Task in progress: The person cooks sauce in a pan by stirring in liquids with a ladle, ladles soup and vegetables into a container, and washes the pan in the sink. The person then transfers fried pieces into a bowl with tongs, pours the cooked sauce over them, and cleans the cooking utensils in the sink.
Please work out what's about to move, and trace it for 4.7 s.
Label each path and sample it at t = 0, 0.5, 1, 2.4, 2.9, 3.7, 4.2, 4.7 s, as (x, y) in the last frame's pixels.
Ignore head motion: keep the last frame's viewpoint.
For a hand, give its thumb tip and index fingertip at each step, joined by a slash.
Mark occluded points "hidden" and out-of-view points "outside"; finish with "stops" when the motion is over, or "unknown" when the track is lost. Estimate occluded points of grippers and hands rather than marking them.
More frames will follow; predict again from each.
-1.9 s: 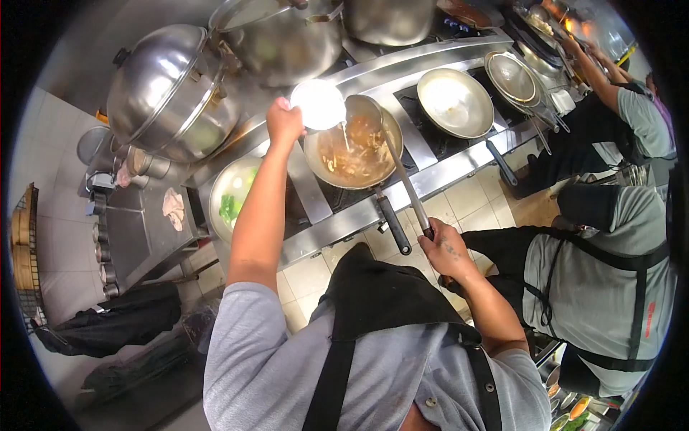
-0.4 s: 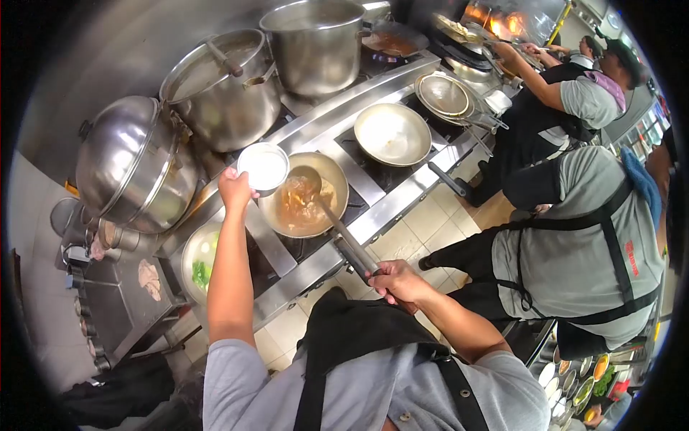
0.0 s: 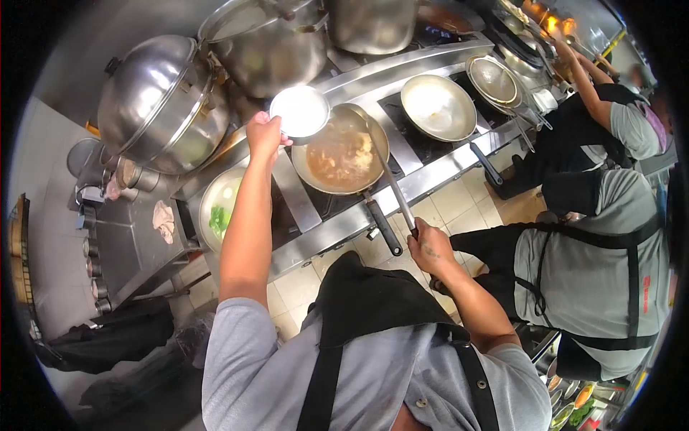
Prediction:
steel cup of white slurry: (299, 113) (295, 118) (301, 110) (300, 102) (304, 99) (300, 100) stops
long ladle with wooden handle: (388, 175) (377, 194) (391, 178) (378, 183) (384, 196) (388, 181) (379, 183) (384, 191)
left hand: (279, 116)/(272, 120) (276, 121)/(269, 125) (282, 112)/(276, 115) (280, 104)/(274, 108) (284, 98)/(279, 102) (280, 104)/(273, 105) stops
right hand: (411, 236)/(417, 234) (404, 242)/(400, 241) (413, 233)/(419, 229) (403, 237)/(400, 235) (401, 241)/(405, 239) (408, 236)/(414, 231) (401, 239)/(401, 239) (402, 241)/(408, 237)

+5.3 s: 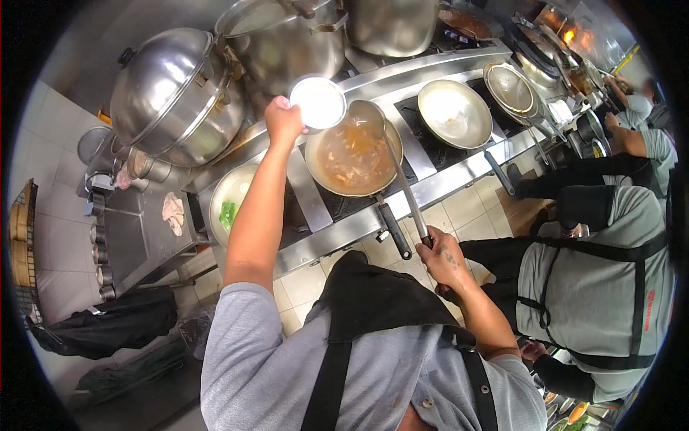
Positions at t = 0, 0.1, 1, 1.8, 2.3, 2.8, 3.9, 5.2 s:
steel cup of white slurry: (319, 103) (319, 103) (302, 114) (299, 255) (317, 195) (329, 137) (435, 163) outside
long ladle with wooden handle: (401, 175) (403, 174) (399, 175) (379, 203) stops
left hand: (298, 102)/(293, 106) (298, 100)/(294, 103) (280, 119)/(273, 116) (271, 260)/(264, 247) (288, 206)/(282, 181) (324, 139)/(313, 127) (408, 153)/(411, 135) outside
right hand: (421, 244)/(425, 241) (424, 243)/(429, 238) (423, 245)/(428, 242) (467, 239)/(461, 238) (509, 202)/(508, 201) (510, 161)/(512, 160) (428, 249)/(426, 251) outside

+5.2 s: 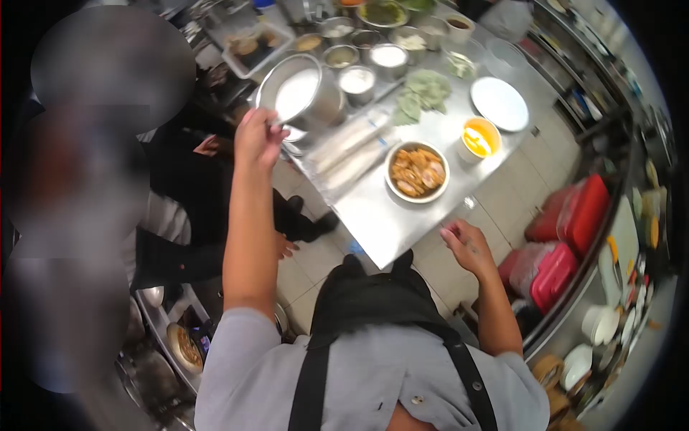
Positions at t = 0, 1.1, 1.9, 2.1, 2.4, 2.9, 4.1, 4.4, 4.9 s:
steel cup of white slurry: (299, 95) (261, 86) stops
shallow steel bowl: (417, 172) (410, 164) (344, 156) (230, 157) (159, 189) (121, 250) (102, 260) (112, 271) (118, 269)
wire mesh strainer: (134, 226) (134, 226) (134, 226) (134, 226) (134, 226) (132, 226) (100, 226) (95, 245) (102, 254)
left hand: (271, 110)/(267, 107) (250, 95)/(250, 95) (230, 180)/(233, 185) (200, 174)/(207, 179) (158, 197)/(163, 197) (124, 266)/(124, 267) (110, 270)/(111, 272) (125, 279)/(128, 284) (133, 274)/(135, 277)
right hand: (444, 229)/(448, 232) (435, 184)/(435, 193) (393, 168)/(396, 159) (265, 157)/(270, 152) (181, 178)/(181, 178) (137, 213)/(144, 215) (104, 184)/(104, 185) (96, 220)/(96, 219) (104, 240)/(104, 240)

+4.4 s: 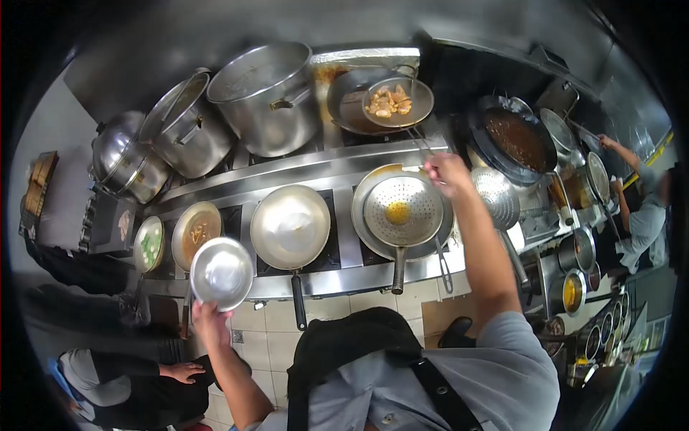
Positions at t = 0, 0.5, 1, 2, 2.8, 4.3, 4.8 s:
shallow steel bowl: (222, 274) (206, 321) (187, 311) (200, 314) (232, 255) outside outside
wire mesh strainer: (397, 102) (384, 105) (373, 105) (366, 106) stops
left hand: (209, 298)/(207, 291) (200, 344)/(197, 341) (178, 331)/(177, 327) (195, 335)/(193, 331) (219, 272)/(220, 267) outside outside
right hand: (429, 155)/(429, 158) (394, 140)/(391, 142) (381, 140)/(378, 141) (383, 138)/(381, 138) (385, 151)/(389, 158) outside outside

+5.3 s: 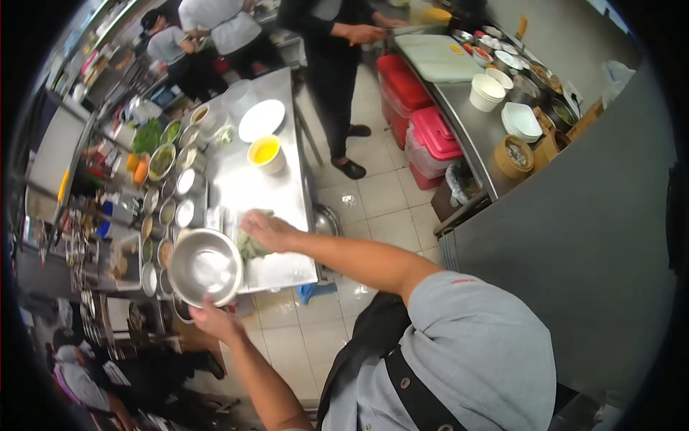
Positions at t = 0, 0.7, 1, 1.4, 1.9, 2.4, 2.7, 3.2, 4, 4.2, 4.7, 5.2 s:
shallow steel bowl: (206, 267) (456, 47) (459, 23) hidden hidden hidden hidden hidden hidden hidden hidden hidden
white tub of beaten egg: (266, 154) (266, 154) (266, 154) (266, 154) (266, 154) (266, 154) (266, 154) (266, 154) (209, 190) (180, 297) outside outside
left hand: (208, 292)/(199, 289) (256, 224)/(241, 232) (256, 226)/(242, 237) (253, 231)/(234, 236) outside outside outside unknown
right hand: (243, 227)/(243, 213) (461, 53)/(459, 54) (465, 27)/(458, 30) (367, 84)/(363, 86) (225, 303)/(223, 297) outside outside unknown

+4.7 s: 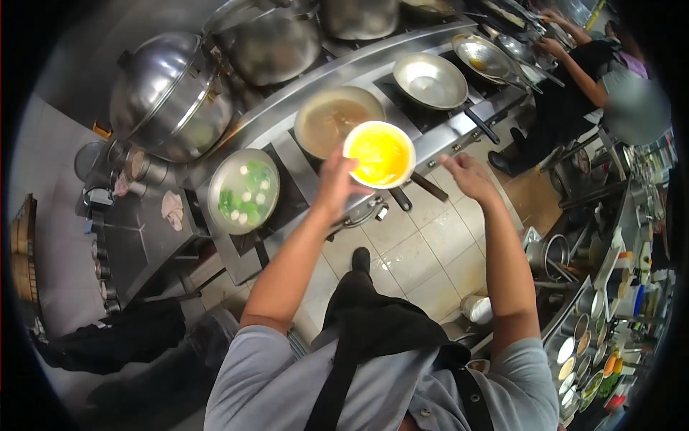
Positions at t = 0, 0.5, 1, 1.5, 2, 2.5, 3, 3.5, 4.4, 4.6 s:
long ladle with wooden handle: (422, 182) (367, 143) (383, 128) (388, 129) (395, 134) (393, 134) (386, 138) (384, 130) (390, 156) (390, 156)
white tub of beaten egg: (379, 155) (284, 96) (307, 80) (298, 94) (324, 89) (296, 99) (308, 90) (293, 103) (328, 119) (413, 163)
left hand: (356, 157)/(359, 138) (268, 97)/(272, 93) (292, 79)/(290, 76) (284, 90)/(279, 86) (308, 85)/(304, 83) (282, 95)/(280, 92) (297, 91)/(292, 88) (278, 102)/(284, 100) (306, 120)/(323, 112) (388, 164)/(407, 153)
right hand: (444, 156)/(452, 169) (389, 183)/(387, 180) (400, 181)/(403, 178) (406, 182)/(410, 179) (411, 187)/(417, 187) (409, 185)/(413, 185) (399, 187)/(402, 186) (406, 178)/(409, 174) (395, 163)/(404, 161) (439, 190)/(435, 196)

